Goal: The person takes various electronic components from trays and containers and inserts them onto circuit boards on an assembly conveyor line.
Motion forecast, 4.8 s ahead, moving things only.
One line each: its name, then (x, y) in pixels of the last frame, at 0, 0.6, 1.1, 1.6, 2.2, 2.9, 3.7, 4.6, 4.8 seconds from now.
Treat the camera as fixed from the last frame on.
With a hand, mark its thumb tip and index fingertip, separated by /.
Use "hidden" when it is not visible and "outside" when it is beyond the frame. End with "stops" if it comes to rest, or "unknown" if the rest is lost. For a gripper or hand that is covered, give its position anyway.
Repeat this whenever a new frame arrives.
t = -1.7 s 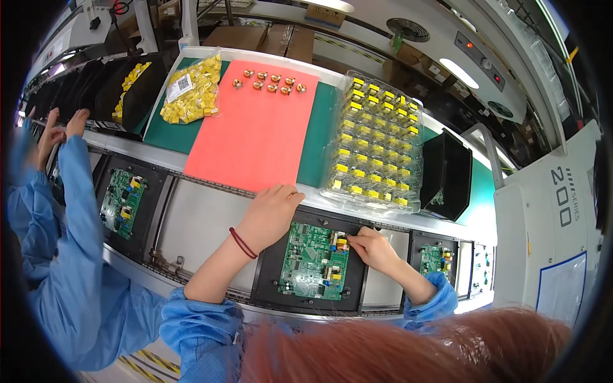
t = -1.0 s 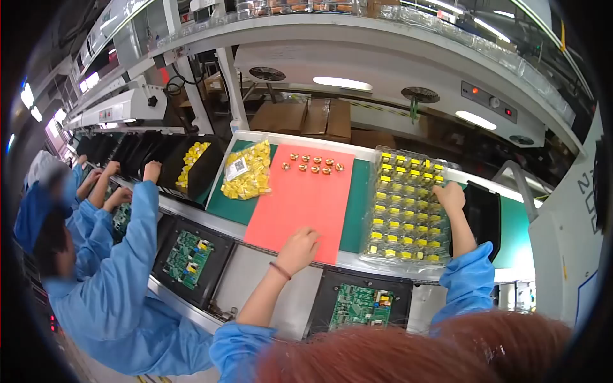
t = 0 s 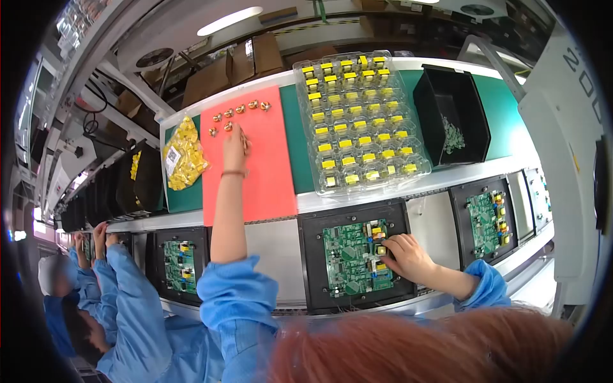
yellow-topped transformer: (381, 250) (394, 249) (424, 246) stops
copper wire coil: (245, 142) (291, 230) (380, 258) (416, 270) (421, 267) stops
copper wire coil: hidden (284, 242) hidden hidden hidden (327, 252) (307, 248) (269, 248) (254, 250)
small green disc component: hidden hidden hidden hidden hidden (450, 210) (423, 255) hidden hidden
left hand: (238, 128)/(245, 135) (276, 218)/(291, 229) (372, 258)/(372, 254) (403, 278)/(402, 270) (410, 275)/(403, 269) (342, 249)/(339, 237) (324, 243)/(322, 234) (291, 242)/(287, 232) (277, 241)/(272, 229)
right hand: (384, 259)/(384, 244) (390, 258)/(392, 247) (423, 229)/(425, 216) (446, 147)/(447, 141) (462, 132)/(464, 129) (451, 213)/(447, 208) (425, 256)/(426, 253) (397, 102)/(397, 102) (366, 77)/(378, 77)

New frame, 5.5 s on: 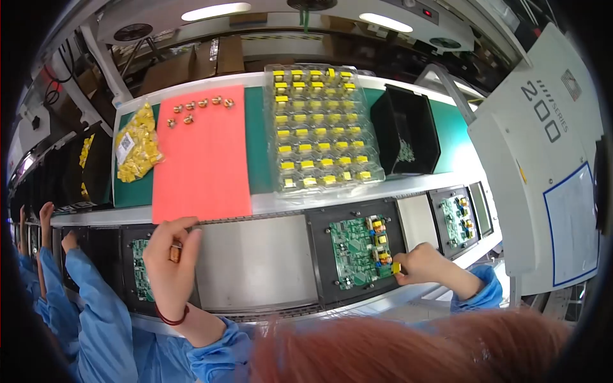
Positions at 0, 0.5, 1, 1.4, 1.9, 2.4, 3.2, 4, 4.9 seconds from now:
yellow-topped transformer: (396, 268) (388, 272) (395, 269) (410, 262) stops
copper wire coil: (175, 253) (194, 283) (203, 298) (205, 279) (209, 250) (215, 215) (230, 216) (283, 245) (295, 244)
small green disc component: hidden hidden hidden (321, 292) (278, 249) (261, 239) hidden hidden hidden
left hand: (197, 236)/(193, 225) (196, 289)/(190, 281) (209, 292)/(204, 298) (264, 295)/(253, 297) (254, 240)/(251, 239) (225, 216)/(226, 198) (239, 219)/(234, 208) (280, 250)/(279, 245) (291, 249)/(290, 243)
right hand: (398, 277)/(402, 264) (388, 281)/(396, 274) (396, 276)/(396, 264) (333, 290)/(323, 287) (283, 252)/(282, 245) (266, 243)/(262, 236) (309, 218)/(302, 203) (394, 151)/(392, 147) (414, 141)/(416, 138)

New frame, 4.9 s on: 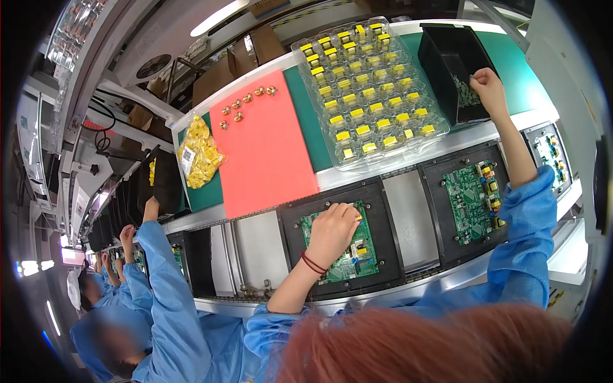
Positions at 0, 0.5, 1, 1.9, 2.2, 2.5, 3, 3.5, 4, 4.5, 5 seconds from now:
yellow-topped transformer: hidden hidden hidden hidden hidden (369, 48) (380, 52) (408, 218) (409, 215) (418, 213) (418, 213)
copper wire coil: (358, 218) (359, 215) (362, 214) (332, 231) stops
small green disc component: (471, 78) (459, 123) (397, 223) (384, 242) hidden hidden hidden hidden hidden hidden hidden
left hand: (358, 223)/(355, 218) (362, 219)/(358, 215) (366, 222)/(365, 214) (316, 210)/(318, 195) (303, 209)/(301, 199) (289, 210)/(284, 200) (280, 212)/(274, 199) (280, 215)/(274, 200) (273, 216)/(266, 200) (271, 214)/(264, 202) (261, 219)/(252, 204)
right hand: (472, 81)/(474, 78) (469, 123)/(463, 115) (403, 226)/(399, 218) (390, 246)/(389, 242) (387, 202)/(385, 193) (352, 49)/(363, 47) (374, 51)/(371, 54) (395, 235)/(387, 220) (396, 233)/(392, 220) (384, 60)/(387, 50) (395, 20)/(395, 30)

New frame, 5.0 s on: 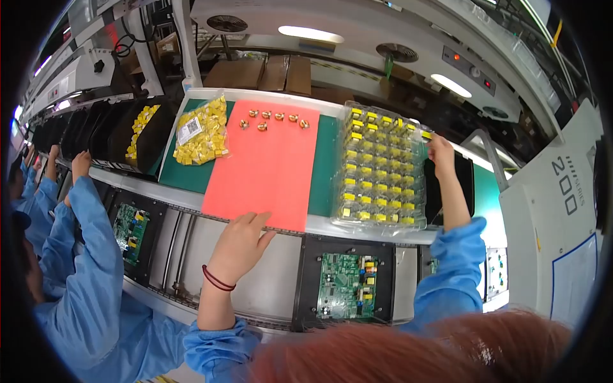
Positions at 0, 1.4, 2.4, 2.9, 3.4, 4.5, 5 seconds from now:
yellow-topped transformer: (427, 136) (378, 311) (378, 313) (378, 313) (378, 313) hidden hidden
copper wire coil: (304, 124) (304, 124) (329, 201) (402, 303) (402, 300) hidden hidden
left hand: (272, 234)/(267, 216) (279, 237)/(272, 218) (335, 205)/(336, 183) (400, 308)/(407, 300) (401, 304)/(405, 301) (251, 281)/(243, 268) (204, 279)/(191, 276)
right hand: (432, 134)/(427, 140) (380, 320)/(381, 312) (423, 281)/(424, 274) (434, 279)/(436, 271) (433, 282)/(433, 277) (425, 277)/(424, 271) (440, 207)/(441, 199)

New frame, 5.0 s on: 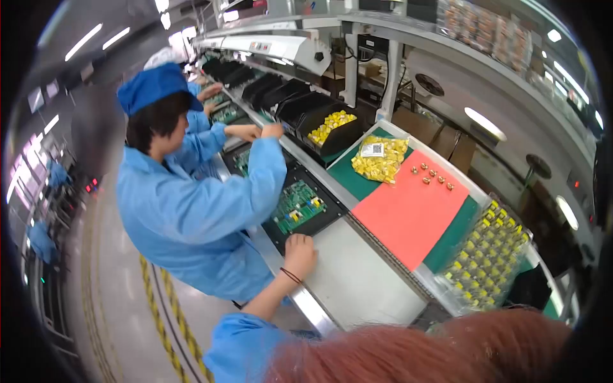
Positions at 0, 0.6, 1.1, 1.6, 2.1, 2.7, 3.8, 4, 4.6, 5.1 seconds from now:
copper wire coil: (414, 170) (414, 170) (413, 170) (406, 177) (399, 184) stops
copper wire coil: (425, 180) (425, 180) (425, 180) (413, 187) (396, 196) (381, 188) (385, 189) (390, 205) (400, 218) (399, 223)
copper wire coil: (423, 166) (423, 166) (423, 166) (422, 167) (390, 203) hidden (371, 200) (374, 204) (385, 216) (388, 221)
left hand: (316, 253)/(309, 243) (368, 329)/(365, 322) (425, 191)/(421, 175) (428, 182)/(423, 170) (396, 188)/(398, 192) (379, 188)/(386, 181) (383, 180)/(393, 183) (395, 194)/(398, 196) (404, 215)/(408, 209) (407, 228)/(411, 221)
right hand: (507, 325)/(512, 318) (512, 312)/(517, 304) (513, 313)/(518, 306) (524, 315)/(523, 312) (524, 306)/(523, 306) (527, 318)/(526, 318) (425, 312)/(426, 309) (423, 316)/(424, 313) (425, 320)/(429, 317) (427, 319)/(430, 316)

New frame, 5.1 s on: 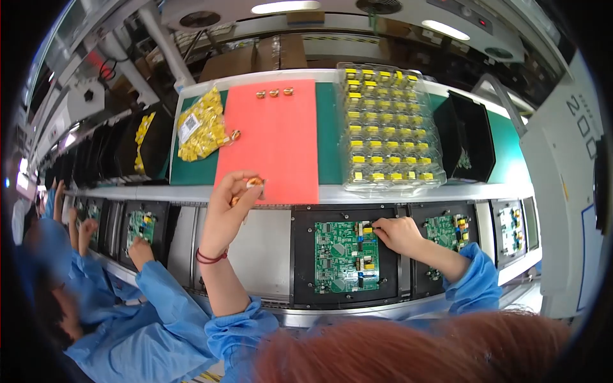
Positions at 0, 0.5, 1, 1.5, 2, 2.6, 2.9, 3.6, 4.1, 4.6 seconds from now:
copper wire coil: (255, 183) (356, 236) (368, 234) (371, 235) (379, 231) stops
copper wire coil: (236, 200) hidden hidden hidden hidden (367, 227) (375, 227) (398, 254) (416, 259) (425, 263)
small green disc component: hidden (391, 227) (405, 225) (408, 229) (396, 257) (400, 258) hidden hidden hidden hidden
left hand: (258, 191)/(258, 178) (373, 242)/(369, 231) (389, 240)/(388, 234) (392, 239)/(391, 232) (395, 238)/(394, 232) (367, 242)/(370, 223) (376, 239)/(381, 222) (395, 252)/(395, 249) (409, 266)/(412, 257) (418, 271)/(420, 265)
right hand: (375, 231)/(376, 225) (396, 233)/(389, 228) (412, 222)/(406, 221) (412, 233)/(411, 229) (400, 262)/(399, 256) (405, 265)/(404, 262) (410, 270)/(408, 263) (415, 266)/(412, 259) (414, 266)/(414, 260) (432, 257)/(432, 248)

